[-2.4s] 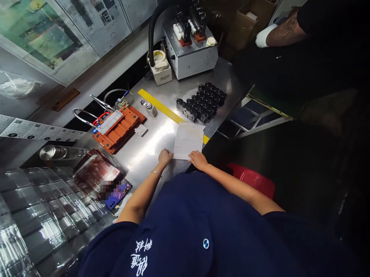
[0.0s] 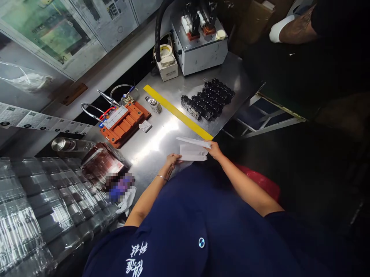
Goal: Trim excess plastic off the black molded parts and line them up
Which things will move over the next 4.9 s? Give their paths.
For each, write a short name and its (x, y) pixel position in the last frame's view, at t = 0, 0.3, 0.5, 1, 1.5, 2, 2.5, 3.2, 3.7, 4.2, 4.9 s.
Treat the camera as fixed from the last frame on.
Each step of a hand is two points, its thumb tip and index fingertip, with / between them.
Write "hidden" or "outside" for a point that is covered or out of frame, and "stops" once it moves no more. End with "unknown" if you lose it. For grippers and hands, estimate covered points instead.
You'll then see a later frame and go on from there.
white paper sheet: (193, 149) (195, 160) (194, 157) (193, 164) (186, 159) (190, 145) (194, 141) (197, 153) (191, 173) (187, 150) (178, 155)
right hand: (201, 142)/(201, 142) (201, 161)/(201, 160) (215, 158)/(212, 157) (187, 154)/(189, 155) (193, 149)/(194, 149) unknown

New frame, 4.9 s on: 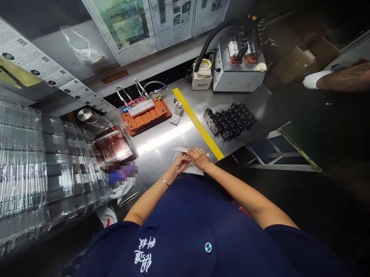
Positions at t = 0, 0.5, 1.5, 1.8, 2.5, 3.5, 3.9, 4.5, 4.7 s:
white paper sheet: (190, 162) (185, 150) (199, 132) (195, 135) (202, 144) (195, 156) (198, 145) (192, 156) (193, 156)
left hand: (191, 156)/(188, 156) (183, 143)/(183, 145) (186, 152)/(182, 149) (183, 149)/(183, 154) (200, 159)/(199, 149) (197, 161)/(197, 158) (196, 156)/(193, 147) (190, 143)/(184, 150) (195, 145)/(190, 152)
right hand: (189, 154)/(188, 156) (185, 147)/(183, 148) (200, 131)/(200, 134) (200, 134)/(200, 136) (199, 148)/(201, 149) (194, 152)/(197, 153) (195, 147)/(198, 150) (197, 152)/(195, 151) (198, 152)/(193, 150)

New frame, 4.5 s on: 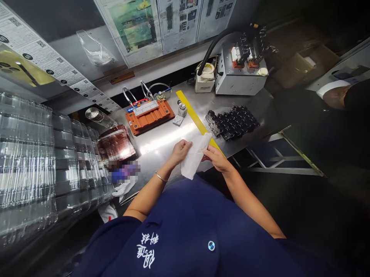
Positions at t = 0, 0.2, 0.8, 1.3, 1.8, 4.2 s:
white paper sheet: (195, 155) (197, 154) (195, 160) (201, 157) (207, 149) hidden
left hand: (194, 141)/(188, 148) (199, 144)/(194, 150) (201, 151)/(199, 159) (199, 145)/(192, 155) (197, 157)/(190, 160) (191, 160)/(190, 157)
right hand: (201, 150)/(199, 149) (202, 150)/(197, 149) (197, 153)/(196, 149) (201, 155)/(199, 154) (210, 149)/(209, 148) (183, 167)/(180, 159)

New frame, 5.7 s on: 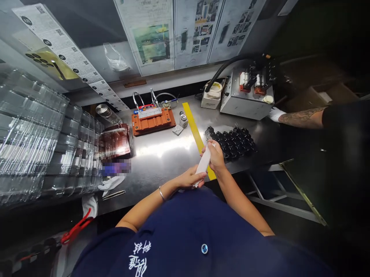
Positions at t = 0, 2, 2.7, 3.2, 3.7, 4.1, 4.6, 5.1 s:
white paper sheet: (203, 164) (216, 140) (239, 146) (243, 148) (247, 148) (238, 147) (234, 134) (214, 142)
left hand: (210, 174)/(206, 172) (218, 131)/(218, 134) (251, 141)/(241, 143) (258, 142)/(245, 147) (257, 148)/(245, 154) (247, 140)/(238, 144) (242, 127)/(239, 130) (216, 133)/(214, 138)
right hand: (208, 141)/(209, 141) (294, 87)/(283, 88) (241, 132)/(235, 128) (243, 134)/(245, 133) (255, 110)/(252, 107) unknown

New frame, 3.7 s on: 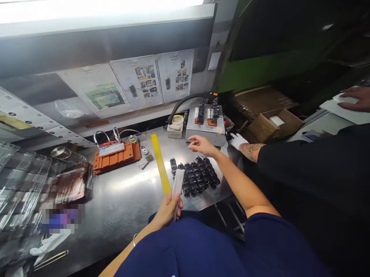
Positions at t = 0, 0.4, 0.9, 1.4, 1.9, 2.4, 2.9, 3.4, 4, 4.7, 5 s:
white paper sheet: (177, 189) (171, 189) (172, 172) (151, 183) (136, 186) (86, 221) (78, 226) (117, 208) (153, 193) (142, 202) (121, 205)
orange and blue tape dispenser: hidden hidden hidden hidden hidden hidden hidden (195, 126) (195, 126) (226, 151) (186, 173)
left hand: (181, 191)/(181, 196) (176, 181)/(176, 183) (177, 166)/(177, 167) (152, 174)/(153, 178) (140, 184)/(142, 186) (84, 204)/(88, 212) (77, 200)/(74, 215) (115, 185)/(117, 191) (156, 182)/(158, 183) (145, 197)/(149, 196) (125, 208)/(126, 202)

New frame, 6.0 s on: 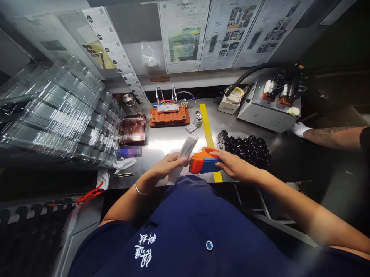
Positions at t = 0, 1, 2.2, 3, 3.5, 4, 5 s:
white paper sheet: (182, 159) (154, 157) (166, 162) (169, 155) (173, 155) (172, 169) (183, 184)
orange and blue tape dispenser: (205, 162) (186, 166) (185, 159) (180, 157) stops
left hand: (189, 160)/(191, 160) (162, 154)/(163, 157) (169, 163)/(172, 166) (176, 152)/(178, 154) (177, 150)/(179, 151) (181, 171)/(176, 176) (184, 193)/(178, 187)
right hand: (215, 163)/(206, 155) (201, 179)/(189, 162) (182, 154)/(173, 151) (195, 158)/(193, 162) (206, 153)/(208, 157) (192, 173)/(203, 169) unknown

